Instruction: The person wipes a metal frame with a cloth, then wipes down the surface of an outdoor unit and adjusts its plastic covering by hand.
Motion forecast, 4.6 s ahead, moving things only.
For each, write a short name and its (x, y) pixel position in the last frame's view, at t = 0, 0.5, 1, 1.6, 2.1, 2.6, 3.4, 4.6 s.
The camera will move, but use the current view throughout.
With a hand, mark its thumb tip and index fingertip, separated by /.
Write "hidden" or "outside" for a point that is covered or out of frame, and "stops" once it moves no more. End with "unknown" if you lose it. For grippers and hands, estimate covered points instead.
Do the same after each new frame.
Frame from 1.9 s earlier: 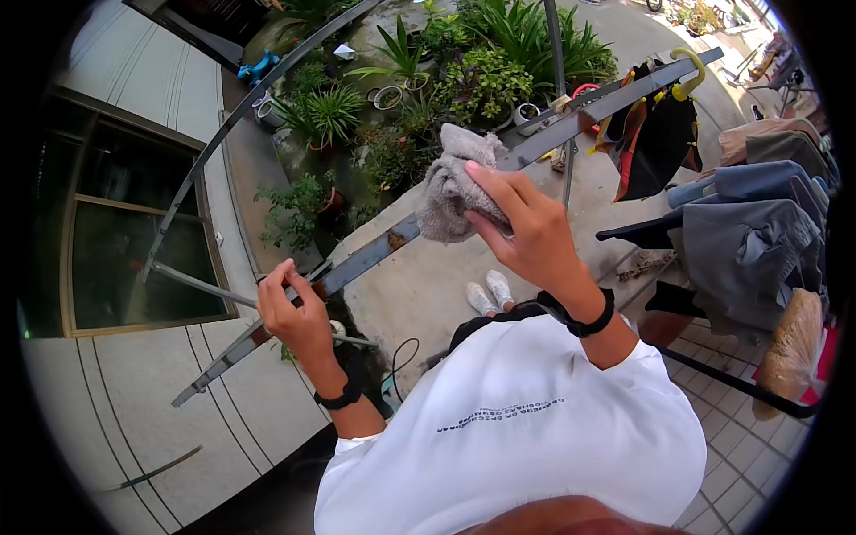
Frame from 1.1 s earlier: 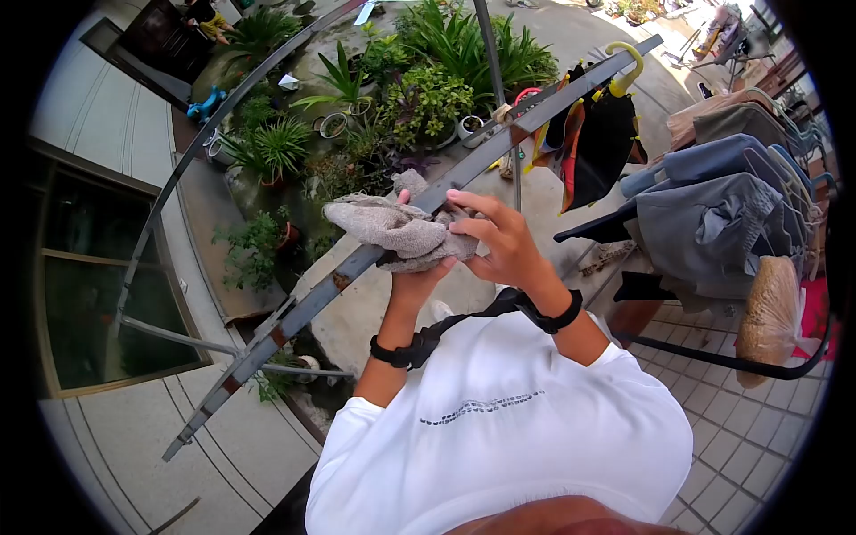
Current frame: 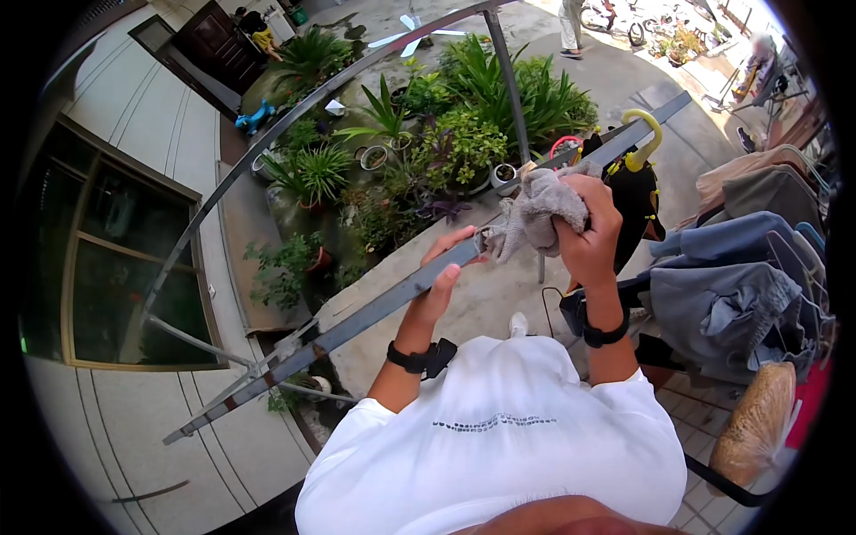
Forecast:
gray cleaning cloth: (538, 211) (546, 191) (511, 220) (486, 234) (490, 229) (399, 275) (350, 312) (480, 228)
left hand: (457, 270)/(466, 220) (462, 264)/(473, 229) (462, 262)/(473, 224) (461, 262)/(456, 213) (290, 390)/(280, 367) (241, 360)/(238, 349) (239, 355)/(239, 347) (243, 360)/(251, 350)
right hand: (553, 214)/(560, 190) (556, 168)/(562, 154) (489, 193)/(519, 192) (452, 203)/(470, 199) (451, 205)/(481, 196) (411, 324)/(400, 264) (362, 339)/(321, 331) (478, 266)/(462, 244)

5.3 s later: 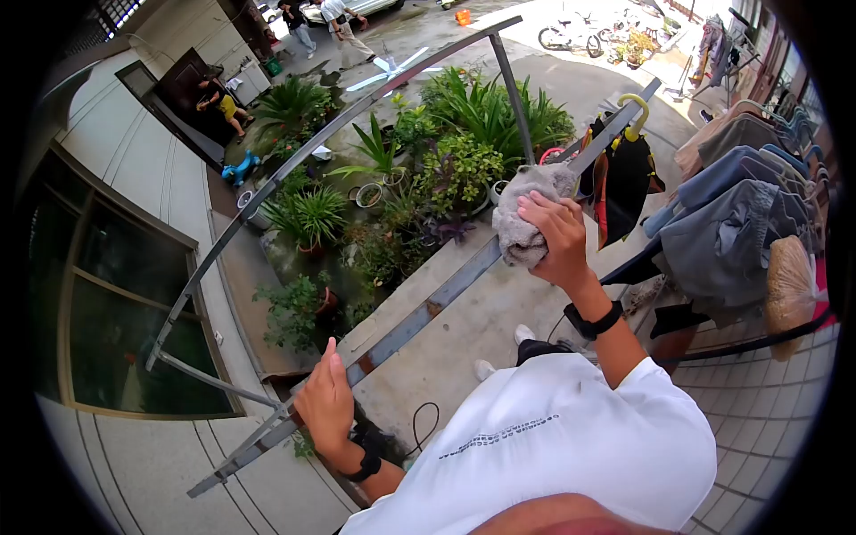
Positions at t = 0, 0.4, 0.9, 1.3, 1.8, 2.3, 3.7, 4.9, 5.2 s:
gray cleaning cloth: (526, 210) (401, 345) (437, 304) (431, 305) (325, 389) (379, 347) (329, 393) (325, 397) (337, 381)
left hand: (335, 360)/(332, 345) (380, 385)/(333, 334) (453, 321)/(414, 286) (433, 325)/(414, 296) (326, 391)/(295, 389) (405, 343)/(372, 341) (351, 410)/(322, 400) (342, 432)/(297, 419) (342, 420)/(313, 415)
right hand: (522, 244)/(522, 212) (434, 356)/(375, 323) (474, 279)/(454, 249) (616, 460)/outside unknown

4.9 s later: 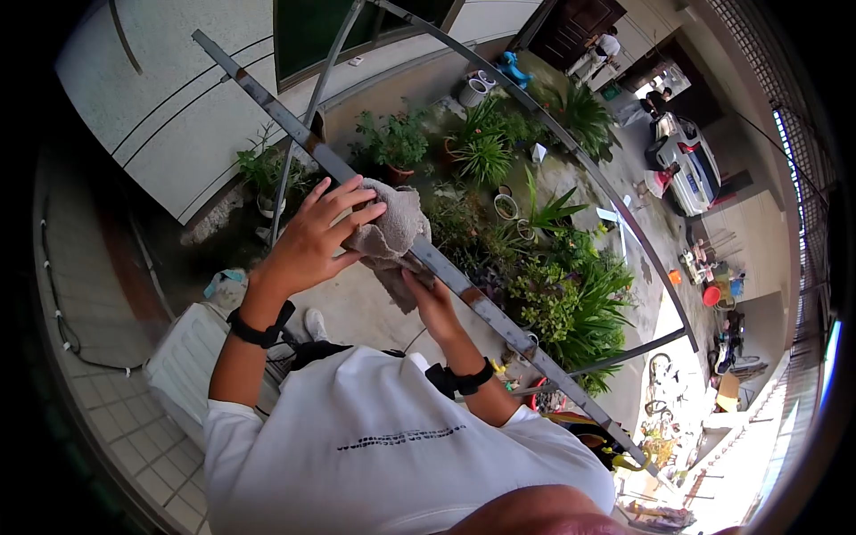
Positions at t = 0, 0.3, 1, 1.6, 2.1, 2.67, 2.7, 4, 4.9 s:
gray cleaning cloth: (392, 230) (412, 243) (440, 250) (431, 257) (529, 345) (466, 291) (470, 291) (463, 274) (440, 246)
left hand: (356, 257)/(383, 209) (375, 259)/(395, 232) (410, 318)/(445, 280) (407, 178)/(391, 177) (413, 180)/(399, 174) (410, 175)/(397, 167) (409, 174)/(397, 166) (423, 280)/(450, 215) (422, 249)/(444, 241)
right hand: (405, 273)/(402, 258) (457, 268)/(449, 251) (488, 268)/(454, 228) (439, 267)/(443, 236) (539, 350)/(542, 329) (491, 289)/(482, 260) (492, 289)/(483, 261) (417, 256)/(428, 226) (491, 335)/(503, 311)

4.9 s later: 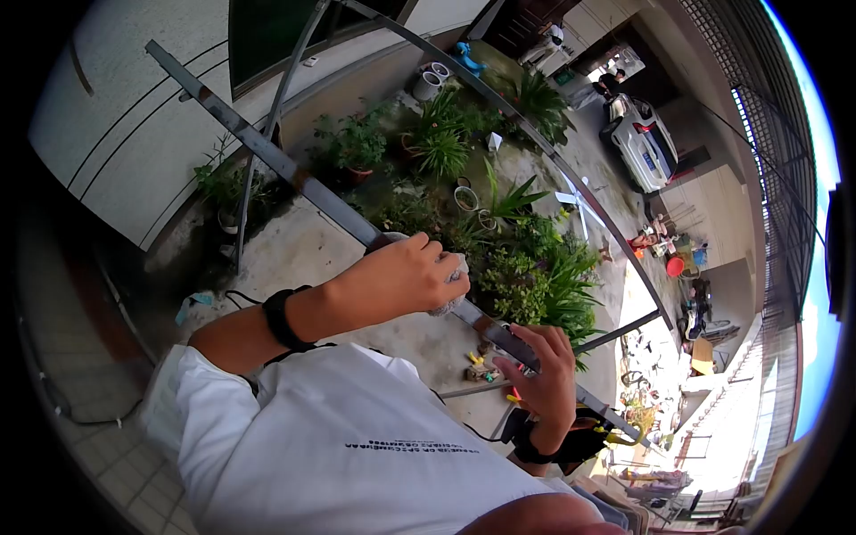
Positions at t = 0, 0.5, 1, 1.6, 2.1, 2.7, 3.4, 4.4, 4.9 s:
gray cleaning cloth: (448, 278) (500, 323) (296, 154) (205, 74) (277, 142) (189, 67) hidden (253, 203) (249, 145)
left hand: (429, 283)/(452, 274) (490, 334)/(512, 328) (272, 164)/(300, 154) (207, 105)/(200, 72) (264, 183)/(278, 156) (155, 75)/(185, 47) (176, 142)/(190, 99) (239, 219)/(259, 202) (233, 174)/(232, 157)
right hand: (504, 356)/(514, 335) (509, 363)/(527, 347) (503, 359)/(522, 343) (511, 356)/(529, 344) (509, 355)/(526, 342) (513, 355)/(527, 333) (526, 348)/(538, 328) (268, 221)/(264, 200) (253, 152)/(256, 153)

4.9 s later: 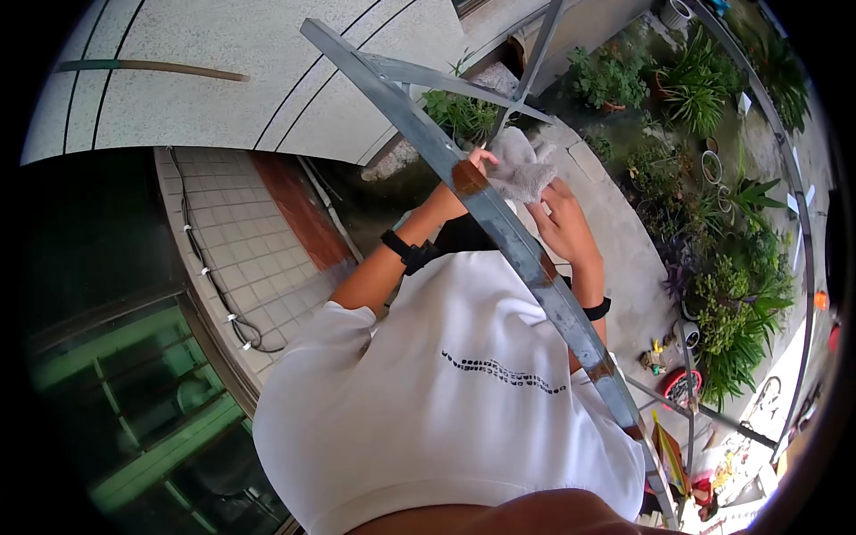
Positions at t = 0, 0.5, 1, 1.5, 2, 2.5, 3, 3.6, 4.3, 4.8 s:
gray cleaning cloth: (519, 167) (502, 142) (406, 53) (419, 56) (425, 69) (444, 75) (412, 98) (461, 95) (491, 95) (449, 75)
left hand: (494, 190)/(492, 166) (474, 131)/(465, 113) (423, 150)/(426, 121) (291, 20)/(262, 10) outside (380, 1)/(381, 4) (381, 1)/(380, 4) (370, 4)/(375, 1) (382, 2)/(382, 1) outside
right hand: (529, 203)/(532, 198) (527, 172)/(531, 168) (410, 83)/(405, 60) (423, 86)/(416, 73) (417, 90)/(421, 83) (453, 81)/(453, 78) (407, 68)/(402, 53) (481, 64)/(468, 69) (506, 87)/(500, 84) (448, 90)/(447, 73)

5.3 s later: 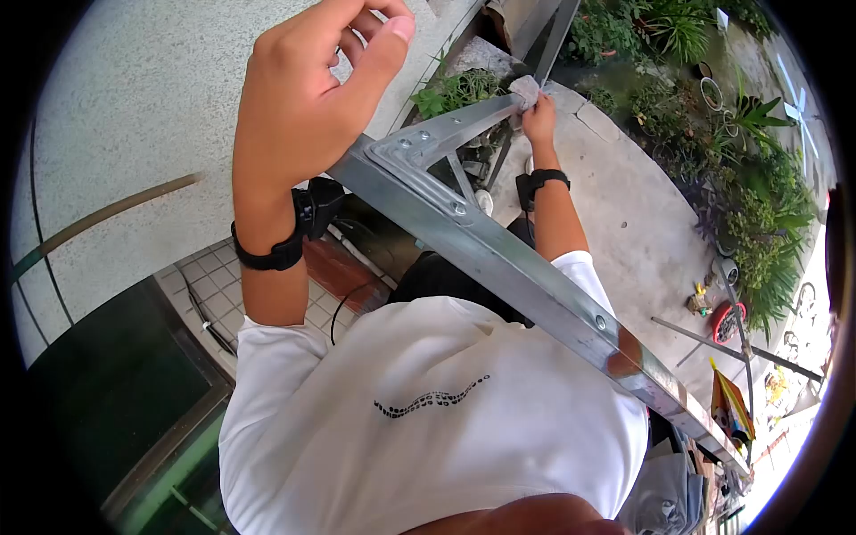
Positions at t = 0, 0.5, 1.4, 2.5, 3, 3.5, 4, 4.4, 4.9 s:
gray cleaning cloth: (524, 94) (498, 108) (515, 140) (482, 118) (519, 103) (504, 171) (385, 193) (236, 252) (391, 198)
left hand: (395, 31)/(399, 25) (395, 23)/(394, 19) (432, 225)/(425, 202) (436, 90)/(423, 62) (512, 100)/(520, 89) (499, 124)/(498, 119) (319, 156)/(325, 153) (232, 232)/(175, 238) (377, 171)/(368, 130)
right hand: (530, 105)/(527, 88) (507, 126)/(507, 114) (521, 166)/(523, 149) (530, 182)/(530, 187) (510, 137)/(525, 110) (507, 175)/(525, 160) (455, 232)/(461, 217) (385, 313)/(369, 299) (451, 466)/(433, 481)

